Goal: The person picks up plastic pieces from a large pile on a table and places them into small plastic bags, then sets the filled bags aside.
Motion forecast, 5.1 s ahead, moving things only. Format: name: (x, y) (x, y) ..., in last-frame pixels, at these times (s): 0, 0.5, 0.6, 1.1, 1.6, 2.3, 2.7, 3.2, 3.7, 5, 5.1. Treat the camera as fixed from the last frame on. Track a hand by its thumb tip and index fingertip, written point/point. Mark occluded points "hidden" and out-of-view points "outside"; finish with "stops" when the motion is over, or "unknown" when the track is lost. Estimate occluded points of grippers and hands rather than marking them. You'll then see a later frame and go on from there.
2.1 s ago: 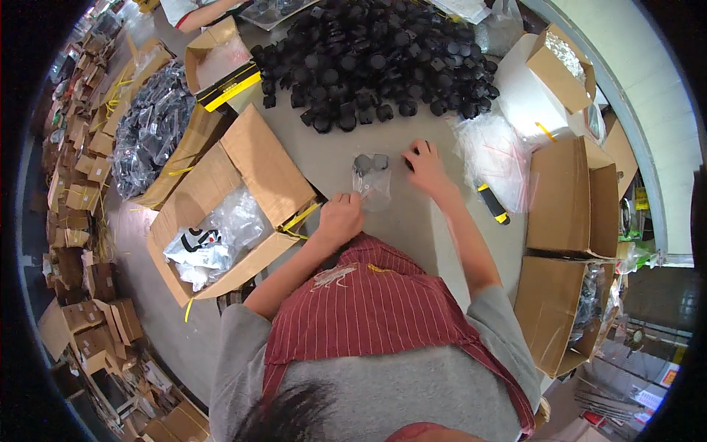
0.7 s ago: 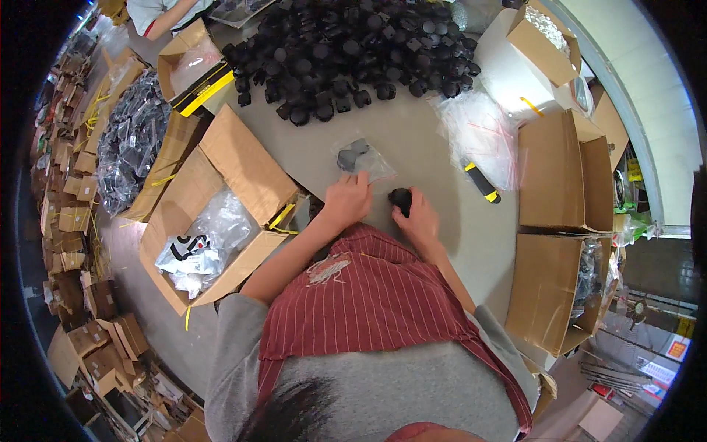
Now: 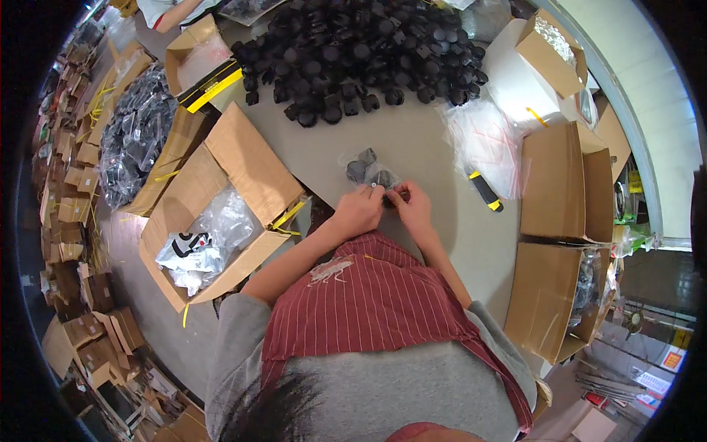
small clear zip bag: (369, 173) (368, 174) (368, 175) (368, 175) (364, 172) (360, 176) (362, 170) (362, 172) (456, 215) hidden hidden
black plastic piece: (386, 182) (381, 180) (379, 180) (376, 176) (373, 175) hidden hidden hidden hidden hidden hidden
small clear zip bag: hidden hidden hidden hidden hidden hidden hidden hidden hidden (440, 158) (426, 164)
left hand: (380, 203)/(378, 196) (371, 205)/(366, 200) (372, 207)/(366, 203) (375, 211)/(373, 207) (361, 205)/(359, 197) (354, 172)/(352, 156) (352, 160)/(351, 156) (368, 170)/(370, 165) (407, 150)/(408, 145) (414, 164)/(417, 160) (399, 183)/(403, 179)
right hand: (390, 198)/(396, 187) (393, 200)/(397, 200) (386, 199)/(387, 206) (384, 197)/(381, 202) (375, 202)/(375, 198) (379, 176)/(382, 171) (381, 171)/(384, 165) (379, 177)/(380, 169) (497, 222)/(496, 225) (436, 167)/(427, 168) (437, 163)/(429, 163)

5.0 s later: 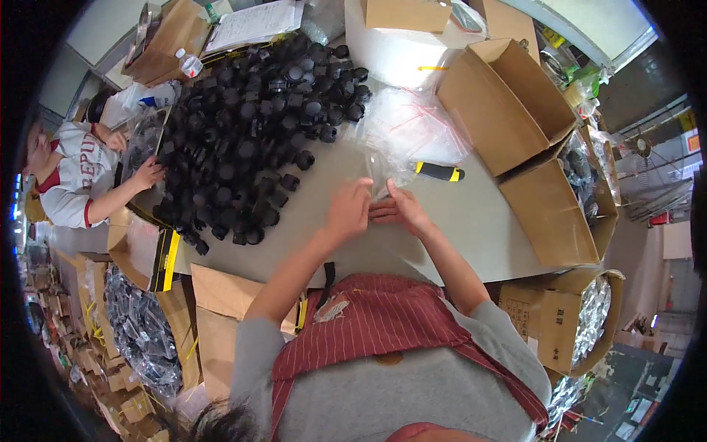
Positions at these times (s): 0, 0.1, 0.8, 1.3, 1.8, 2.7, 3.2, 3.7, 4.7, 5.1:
small clear zip bag: (381, 177) (374, 193) (338, 256) (314, 258) (311, 241) (266, 241) (279, 248) (300, 232) (295, 228) (302, 225)
black plastic piece: hidden hidden hidden hidden (290, 176) (299, 169) (331, 217) (340, 231) (330, 233) (338, 233)
left hand: (364, 200)/(364, 196) (365, 227)/(365, 223) (329, 232)/(325, 216) (324, 244)/(322, 251) (307, 251)/(309, 253) (265, 250)/(260, 250) (291, 234)/(290, 240) (320, 237)/(319, 233) (320, 224)/(319, 225) (328, 227)/(327, 224)
right hand: (384, 188)/(378, 192) (382, 183)/(376, 187) (351, 253)/(348, 252) (324, 262)/(329, 262) (321, 235)/(324, 236) (296, 186)/(291, 167) (337, 202)/(324, 199) (351, 241)/(338, 223) (341, 241)/(326, 222) (348, 226)/(339, 211)

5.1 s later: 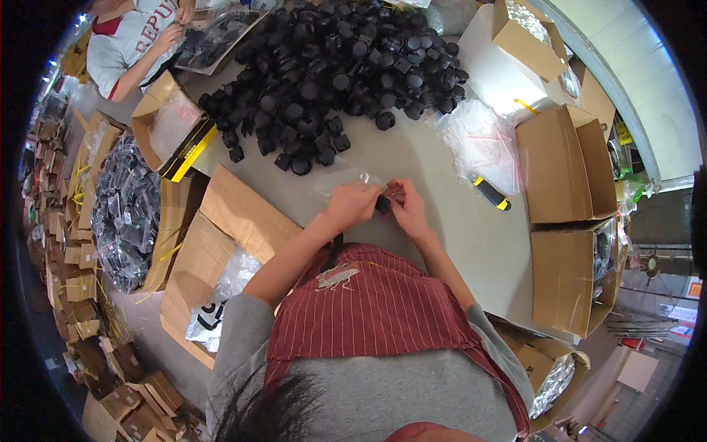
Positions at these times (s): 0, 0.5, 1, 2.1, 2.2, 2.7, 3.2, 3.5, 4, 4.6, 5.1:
small clear zip bag: (349, 180) (352, 176) (362, 176) (341, 185) (341, 184) (351, 173) (366, 177) (357, 173) (358, 160) (358, 160) (366, 171)
black plastic piece: (382, 203) (375, 196) (368, 188) (366, 193) (356, 195) (348, 178) (363, 172) (356, 171) (357, 159) stops
left hand: (376, 193)/(376, 190) (380, 212)/(381, 200) (383, 204)/(383, 188) (370, 207)/(372, 200) (372, 212)/(375, 206) (360, 193)/(362, 184) (356, 198)/(357, 189) (359, 206)/(363, 200) (356, 187)/(355, 177) (356, 194)/(352, 189) (358, 208)/(357, 200)
right hand: (390, 201)/(390, 184) (386, 202)/(390, 200) (394, 206)/(398, 206) (379, 206)/(377, 194) (379, 207)/(379, 198) (377, 204)/(377, 198) (388, 195)/(394, 181) (373, 174)/(380, 171) (367, 183)/(374, 182) (378, 193)/(367, 181) (385, 126)/(387, 114)

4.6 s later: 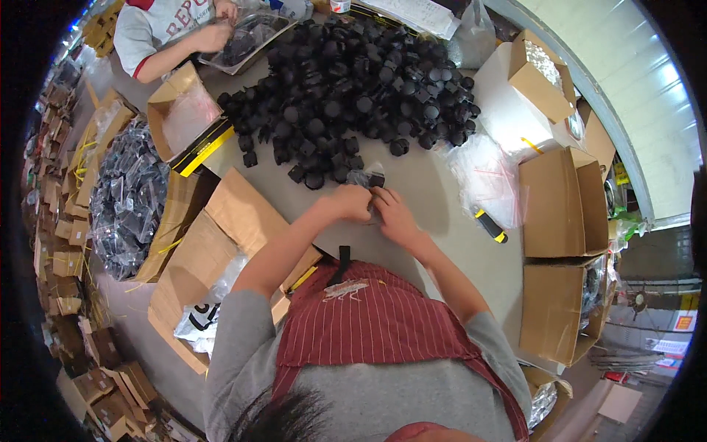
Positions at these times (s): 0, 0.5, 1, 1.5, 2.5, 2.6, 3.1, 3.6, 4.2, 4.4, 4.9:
small clear zip bag: (367, 181) (374, 193) (373, 201) (377, 202) (375, 198) (376, 197) (374, 198) (395, 217) (383, 236) (382, 240) (448, 246)
black plastic piece: (399, 146) (398, 146) (412, 215) (397, 226) (389, 207) (385, 203) (378, 198) hidden hidden hidden hidden
left hand: (361, 214)/(358, 209) (362, 228)/(362, 220) (372, 228)/(364, 228) (378, 228)/(375, 221) (374, 232)/(371, 222) (374, 235)/(375, 220) (363, 238)/(366, 220) (373, 218)/(378, 212) (378, 234)/(385, 228) (378, 226)/(383, 223) (401, 202)/(399, 202)
right hand: (383, 215)/(374, 202) (396, 152)/(399, 140) (421, 206)/(414, 199) (403, 234)/(403, 224) (382, 226)/(387, 226) (380, 223)/(386, 223) (397, 241)/(395, 230) (423, 219)/(420, 211) (391, 235)/(393, 228) (392, 237)/(397, 232) (467, 258)/(472, 252)

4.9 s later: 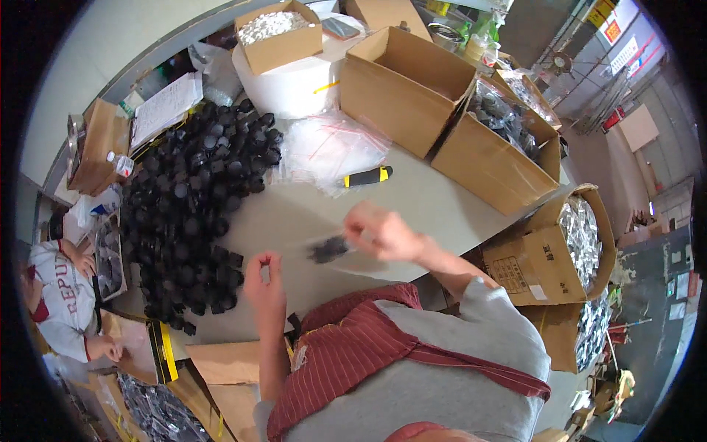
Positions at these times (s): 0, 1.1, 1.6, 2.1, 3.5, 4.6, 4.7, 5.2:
small clear zip bag: hidden (335, 133) (318, 264) (284, 308) (242, 300) (244, 322) (233, 287) (248, 274)
left hand: (273, 259)/(273, 260) (284, 307)/(278, 301) (305, 264)/(286, 241) (288, 284)/(284, 286) (285, 294)/(272, 283) (300, 310)/(295, 302) (286, 312)/(274, 306) (260, 306)/(253, 302)
right hand: (355, 237)/(352, 231) (344, 123)/(344, 118) (320, 261)/(317, 260) (304, 296)/(310, 293) (277, 278)/(262, 279) (254, 309)/(252, 302) (247, 285)/(251, 281) (263, 268)/(269, 268)

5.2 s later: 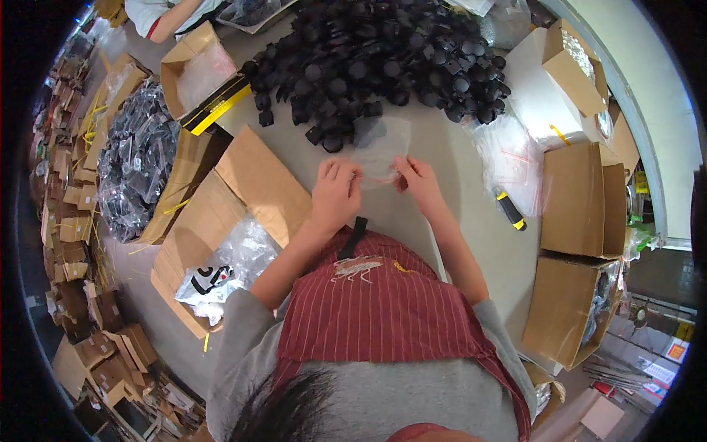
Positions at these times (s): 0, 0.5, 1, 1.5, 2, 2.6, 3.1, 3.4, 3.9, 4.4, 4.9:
small clear zip bag: (380, 151) (381, 169) (344, 164) (355, 166) (346, 170) (350, 185) (347, 176) (350, 173) (367, 172) stops
black plastic piece: (370, 112) (370, 112) (370, 112) (372, 121) (395, 162) (388, 211) (384, 205) (380, 191) (376, 176) (376, 174) (372, 172)
left hand: (356, 180)/(359, 172) (356, 188)/(362, 181) (346, 208)/(350, 198) (351, 200)/(355, 191) (358, 200)/(359, 198) (371, 198)/(368, 194) (370, 194)/(376, 179) (379, 199)/(387, 183) (359, 202)/(356, 194) (366, 201)/(361, 197) (382, 212)/(378, 207)
right hand: (394, 163)/(393, 168) (402, 185)/(400, 168) (373, 172)/(382, 157) (379, 143)/(383, 127) (400, 167)/(405, 162) (389, 211)/(388, 211) (387, 220)/(382, 202) (382, 219)/(382, 194) (367, 199)/(373, 193) (380, 212)/(373, 196) (375, 209)/(368, 181)

